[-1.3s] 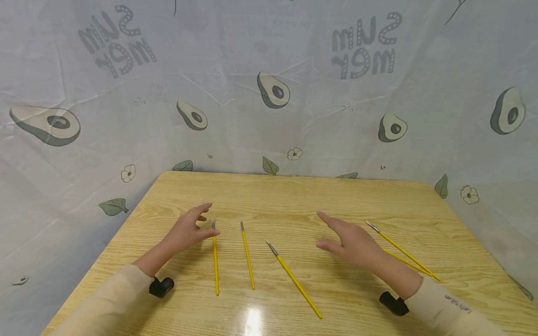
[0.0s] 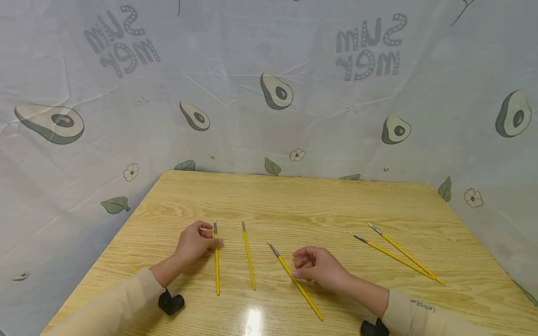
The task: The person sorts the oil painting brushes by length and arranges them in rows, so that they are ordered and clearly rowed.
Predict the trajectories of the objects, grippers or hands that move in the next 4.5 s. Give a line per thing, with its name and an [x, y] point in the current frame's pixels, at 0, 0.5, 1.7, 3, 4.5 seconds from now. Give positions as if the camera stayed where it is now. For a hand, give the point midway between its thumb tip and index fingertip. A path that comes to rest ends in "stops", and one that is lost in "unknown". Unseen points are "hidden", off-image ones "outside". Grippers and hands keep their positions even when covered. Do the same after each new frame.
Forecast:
yellow paintbrush: [217, 258] [217, 257] [213, 255] [224, 242] [263, 214]
yellow paintbrush: [295, 281] [295, 280] [295, 272] [305, 256] [300, 217]
left hand: [223, 235] [225, 239] [223, 238] [236, 226] [270, 206]
right hand: [297, 265] [297, 271] [298, 272] [306, 250] [304, 211]

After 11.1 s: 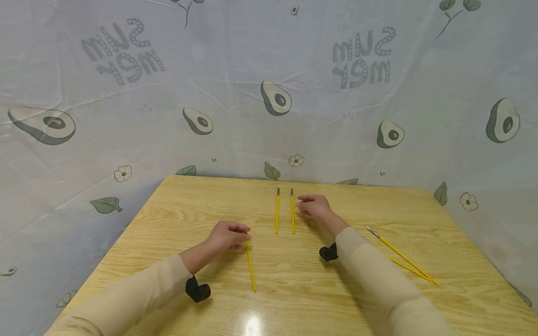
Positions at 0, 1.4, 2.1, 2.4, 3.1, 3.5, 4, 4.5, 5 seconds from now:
yellow paintbrush: [397, 262] [397, 262] [397, 262] [397, 262] [394, 261] [394, 261] [393, 261] [388, 259] [386, 259]
left hand: [255, 233] [254, 241] stops
right hand: [303, 201] [342, 217] [372, 230] [375, 235] [374, 246] stops

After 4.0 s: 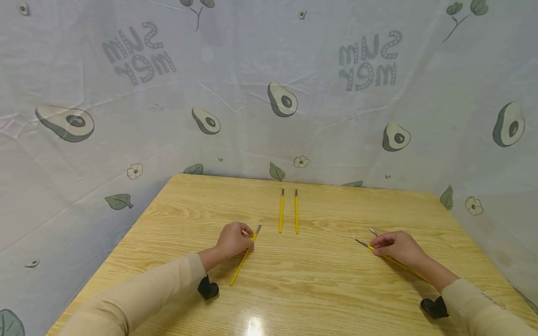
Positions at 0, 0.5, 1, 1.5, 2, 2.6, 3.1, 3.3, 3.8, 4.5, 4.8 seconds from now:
yellow paintbrush: [246, 254] [247, 253] [247, 252] [251, 251] [255, 253] [263, 263] [268, 267] [270, 268] [275, 271] stops
yellow paintbrush: [394, 260] [389, 259] [387, 259] [380, 257] [361, 261] [332, 272] [313, 275] [309, 273] [295, 272] stops
left hand: [258, 240] [259, 241] [259, 239] [262, 237] [268, 241] [275, 249] [279, 253] [280, 254] [285, 259] stops
right hand: [376, 249] [375, 249] [375, 248] [369, 239] [351, 241] [325, 250] [311, 252] [308, 252] [300, 254] [297, 257] [296, 257]

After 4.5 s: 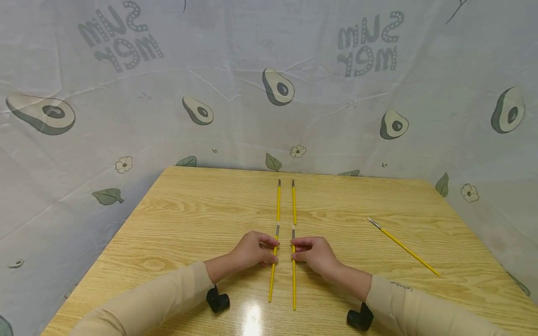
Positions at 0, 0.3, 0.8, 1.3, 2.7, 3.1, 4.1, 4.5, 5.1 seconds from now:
right hand: [296, 249] [296, 249] [295, 250] [295, 251] [298, 250] [298, 250] [325, 238] [351, 230] [380, 228]

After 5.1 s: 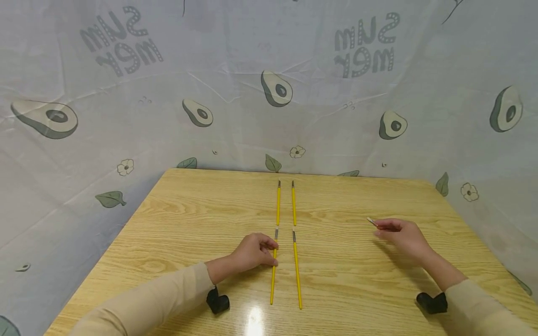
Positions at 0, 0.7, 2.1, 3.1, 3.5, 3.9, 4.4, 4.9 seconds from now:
yellow paintbrush: [403, 245] [403, 245] [403, 243] [364, 242] [352, 253] [344, 257] [332, 263] [331, 265]
right hand: [379, 228] [393, 229] [391, 234] [358, 232] [344, 239] [336, 243] [327, 247] [325, 250]

